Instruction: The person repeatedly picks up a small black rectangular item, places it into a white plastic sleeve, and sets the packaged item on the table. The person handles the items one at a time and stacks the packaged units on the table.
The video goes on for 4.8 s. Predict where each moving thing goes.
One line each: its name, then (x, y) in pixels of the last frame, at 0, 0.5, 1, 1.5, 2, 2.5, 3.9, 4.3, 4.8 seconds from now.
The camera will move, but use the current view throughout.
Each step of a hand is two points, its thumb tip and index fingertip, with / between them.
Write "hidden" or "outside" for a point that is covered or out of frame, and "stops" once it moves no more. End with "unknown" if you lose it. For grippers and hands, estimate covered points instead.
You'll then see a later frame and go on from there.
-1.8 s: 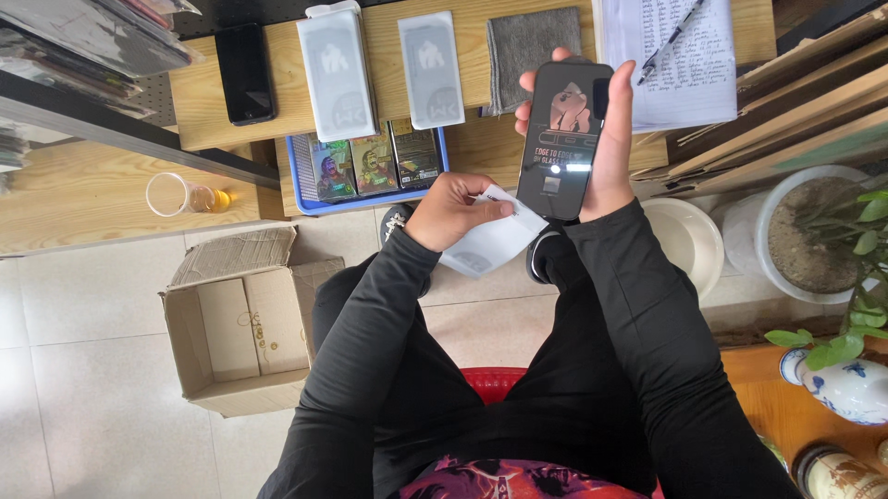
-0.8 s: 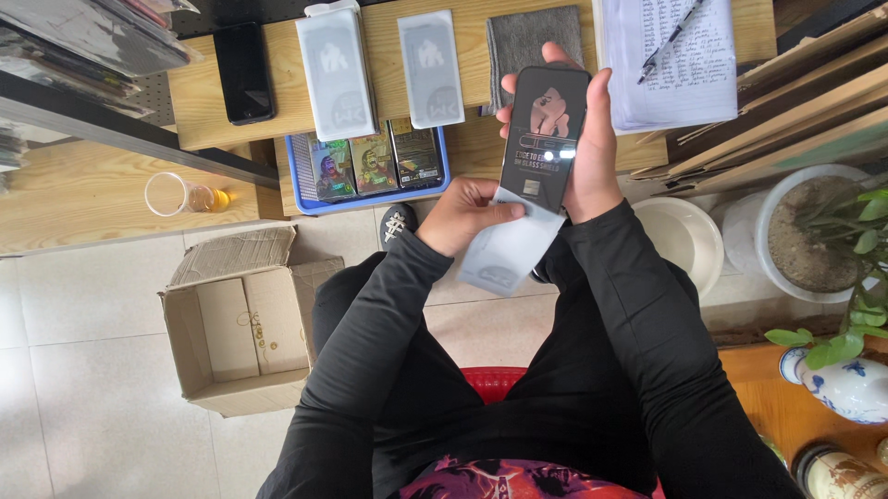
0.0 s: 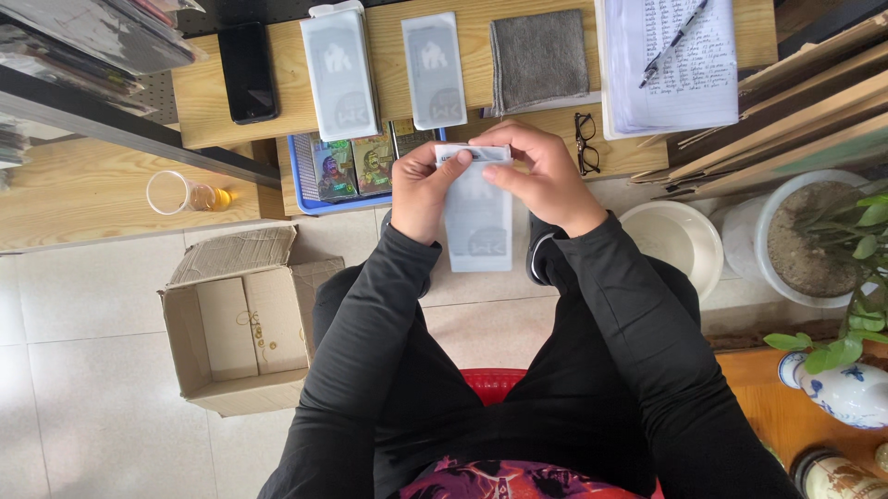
black glass screen protector: (477, 208) (480, 189) (480, 191) hidden hidden hidden hidden hidden hidden
white plastic sleeve: (477, 211) (478, 193) (476, 195) (474, 201) (436, 170) (446, 158) (422, 143) (424, 134) (329, 69)
left hand: (470, 152)/(468, 157) (492, 164)/(483, 161) (491, 160)/(482, 160) (491, 166)/(482, 163) (417, 122)/(422, 129) (416, 123)/(432, 137) (390, 112)/(405, 128) (381, 109)/(386, 100) (325, 107)/(329, 88)
right hand: (481, 174)/(473, 146) (492, 157)/(490, 123) (489, 148)/(487, 134) (485, 158)/(487, 155) (443, 226)/(444, 224) (435, 207)/(431, 214) (435, 199)/(439, 222) (449, 185)/(450, 210) (460, 167)/(462, 190)

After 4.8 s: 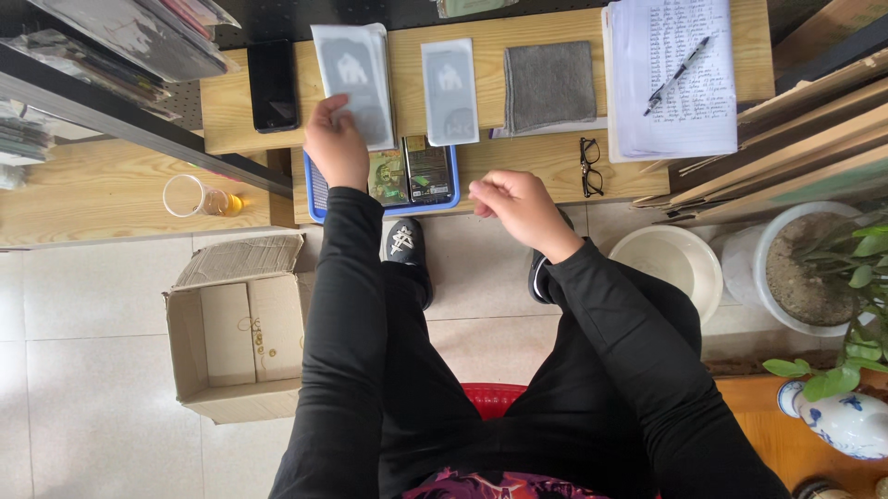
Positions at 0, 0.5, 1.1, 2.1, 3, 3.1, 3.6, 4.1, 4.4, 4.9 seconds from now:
black glass screen protector: hidden hidden hidden hidden (455, 118) (457, 117) (429, 106) (430, 98) (520, 146) (538, 157)
white plastic sleeve: (450, 91) (450, 91) (450, 91) (502, 119) hidden (411, 227) (422, 168) (421, 179) hidden hidden
left hand: (344, 121)/(349, 103) (358, 128)/(347, 110) (384, 119)/(386, 103) (482, 177)/(483, 181) (419, 147)/(497, 161) (420, 142)/(495, 156) (393, 148)/(473, 142) (407, 143)/(473, 143) (498, 195)/(530, 200) (506, 216)/(566, 216)
right hand: (471, 181)/(472, 204) (464, 205)/(461, 211) (465, 208)/(462, 209) (492, 154)/(493, 177) (457, 225)/(460, 232) (459, 223)/(462, 226) (456, 232)/(453, 229) (491, 189)/(487, 190) (554, 146)/(504, 114) (587, 145)/(525, 114)

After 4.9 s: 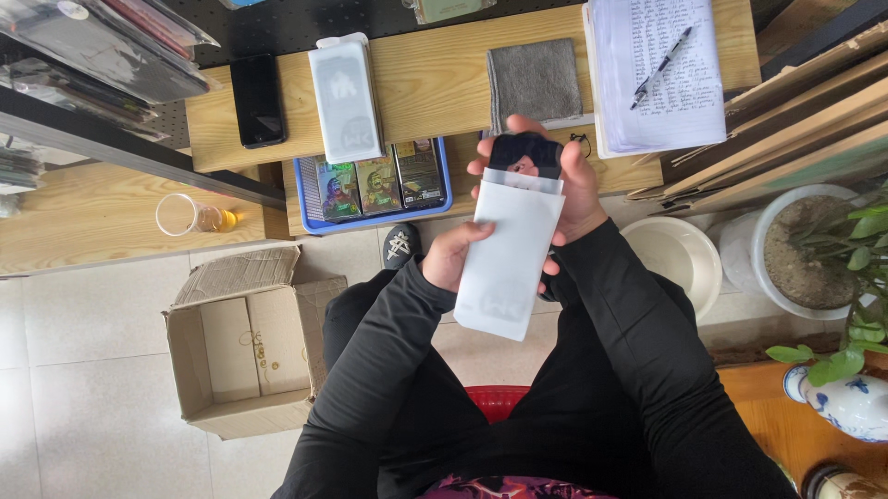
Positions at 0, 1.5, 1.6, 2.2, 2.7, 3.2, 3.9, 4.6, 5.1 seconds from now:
black glass screen protector: (526, 158) (486, 219) (487, 220) (463, 208) (407, 175) (443, 198) (415, 179) (472, 218) (462, 213)
white plastic sleeve: (509, 255) (491, 294) (489, 295) (470, 280) (388, 114) (452, 272) (402, 112) (469, 284) (461, 283)
left hand: (496, 219)/(556, 217) (461, 186)/(507, 179) (452, 193)/(491, 184) (431, 183)/(474, 168) (366, 159)/(421, 130) (404, 155)/(462, 143) (366, 142)/(436, 131) (448, 173)/(487, 174) (422, 173)/(484, 171)
right hand: (574, 143)/(510, 116) (511, 138)/(471, 132) (508, 145)/(467, 134) (484, 209)/(459, 149) (427, 295)/(390, 248) (464, 240)/(425, 191) (431, 304)/(389, 255) (482, 216)/(448, 161) (490, 202)/(468, 141)

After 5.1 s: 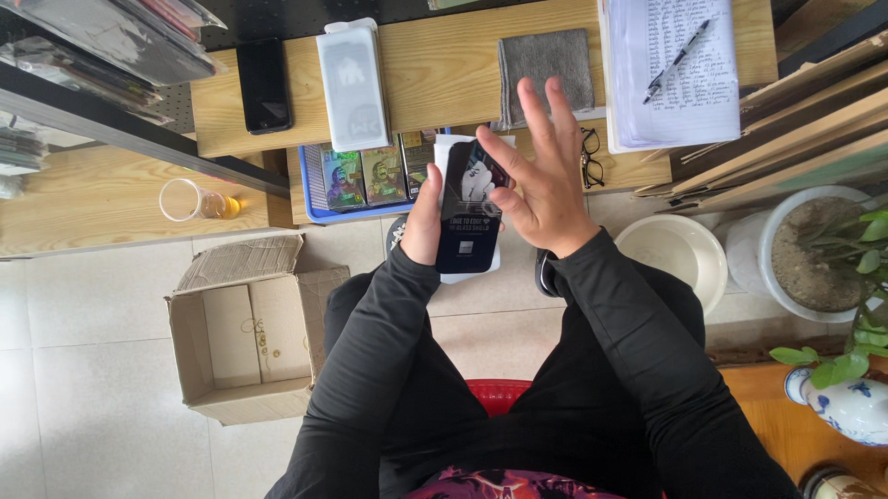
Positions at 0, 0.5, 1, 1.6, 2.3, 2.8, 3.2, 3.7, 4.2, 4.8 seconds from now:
black glass screen protector: (470, 207) (466, 199) (437, 180) (390, 166) (401, 160) (399, 159) (411, 161) (437, 172) (443, 181) (485, 191)
white plastic sleeve: (468, 277) (498, 259) (454, 256) (443, 191) (436, 217) (431, 214) (426, 218) (427, 219) (426, 205) (468, 168)
left hand: (431, 165)/(494, 164) (429, 156)/(484, 160) (397, 143)/(449, 134) (343, 133)/(381, 99) (343, 138)/(361, 102) (340, 138)/(361, 107) (354, 137)/(368, 107) (413, 141)/(414, 101) (419, 146)/(427, 107) (509, 208)/(471, 117)
right hand: (500, 196)/(480, 132) (501, 196)/(490, 120) (486, 244)/(455, 169) (467, 266)/(431, 210) (470, 250)/(442, 193) (473, 244)/(453, 180) (463, 268)/(435, 209) (469, 270)/(432, 228) (474, 273)/(434, 232) (496, 180)/(503, 113)

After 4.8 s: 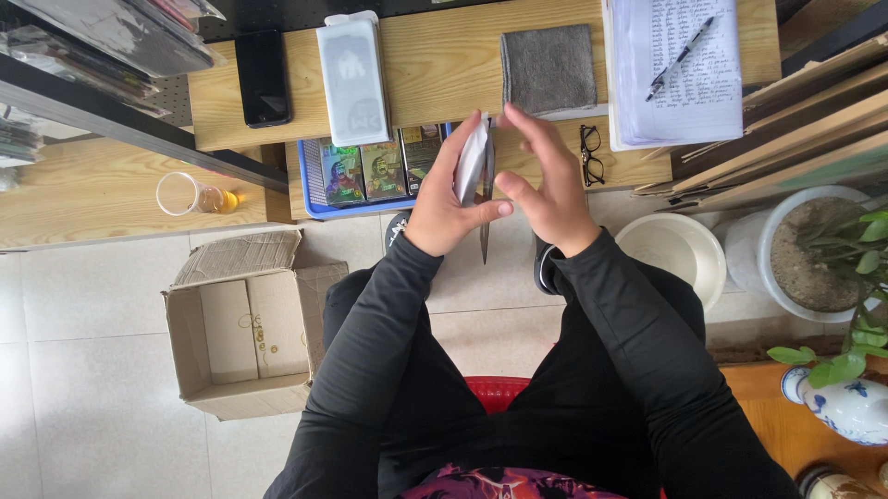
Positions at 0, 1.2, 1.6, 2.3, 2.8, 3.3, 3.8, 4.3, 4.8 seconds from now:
black glass screen protector: (487, 187) (526, 180) stops
left hand: (511, 204)/(474, 112) (481, 168)/(462, 109) stops
right hand: (499, 176)/(506, 107) (576, 134)/(496, 134) (570, 127)/(496, 134) (569, 120)/(492, 139) (575, 133)/(496, 144) (575, 137)/(499, 140) (575, 132)/(496, 145) stops

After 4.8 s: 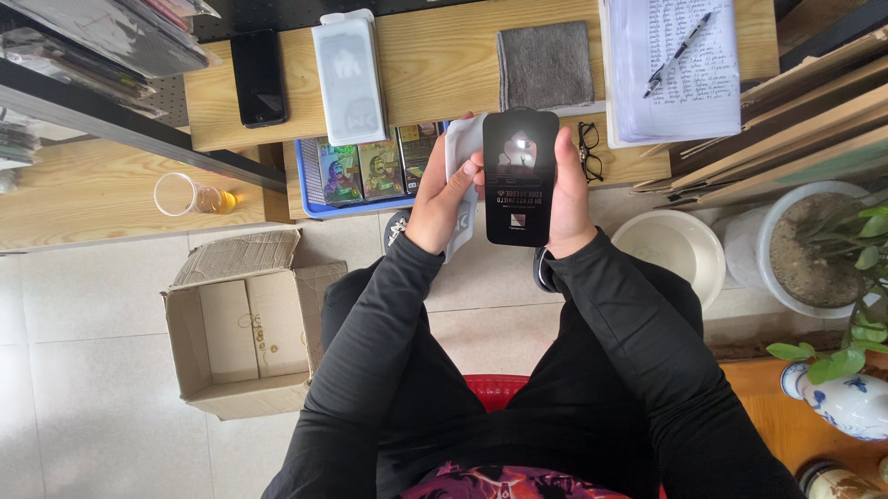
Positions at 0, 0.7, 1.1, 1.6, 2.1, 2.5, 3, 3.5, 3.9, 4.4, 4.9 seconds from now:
black glass screen protector: (519, 177) (514, 171) (497, 173) (468, 164) (468, 168) (468, 168) (468, 168) (467, 173) (489, 167) (550, 166) (536, 170)
white plastic sleeve: (462, 166) (450, 160) (480, 161) (469, 242) (471, 248) (472, 250) (474, 251) (472, 253) (464, 162) (481, 153) (486, 173)
left hand: (475, 162)/(472, 114) (464, 154)/(445, 103) (503, 175)/(481, 114) (431, 149)/(487, 142) (432, 160)/(490, 154) (434, 160)/(487, 153) (434, 152)/(482, 141) (433, 165)/(489, 160) (474, 171)/(486, 122) (477, 162)/(485, 159) (491, 179)/(484, 188)
right hand: (566, 127)/(492, 140) (545, 131)/(493, 119) (504, 148)/(516, 103) (514, 148)/(505, 116) (515, 160)/(506, 127) (515, 159)/(505, 124) (513, 163)/(503, 127) (518, 173)/(506, 141) (498, 163)/(527, 99) (585, 134)/(578, 70) (558, 139)/(565, 75)

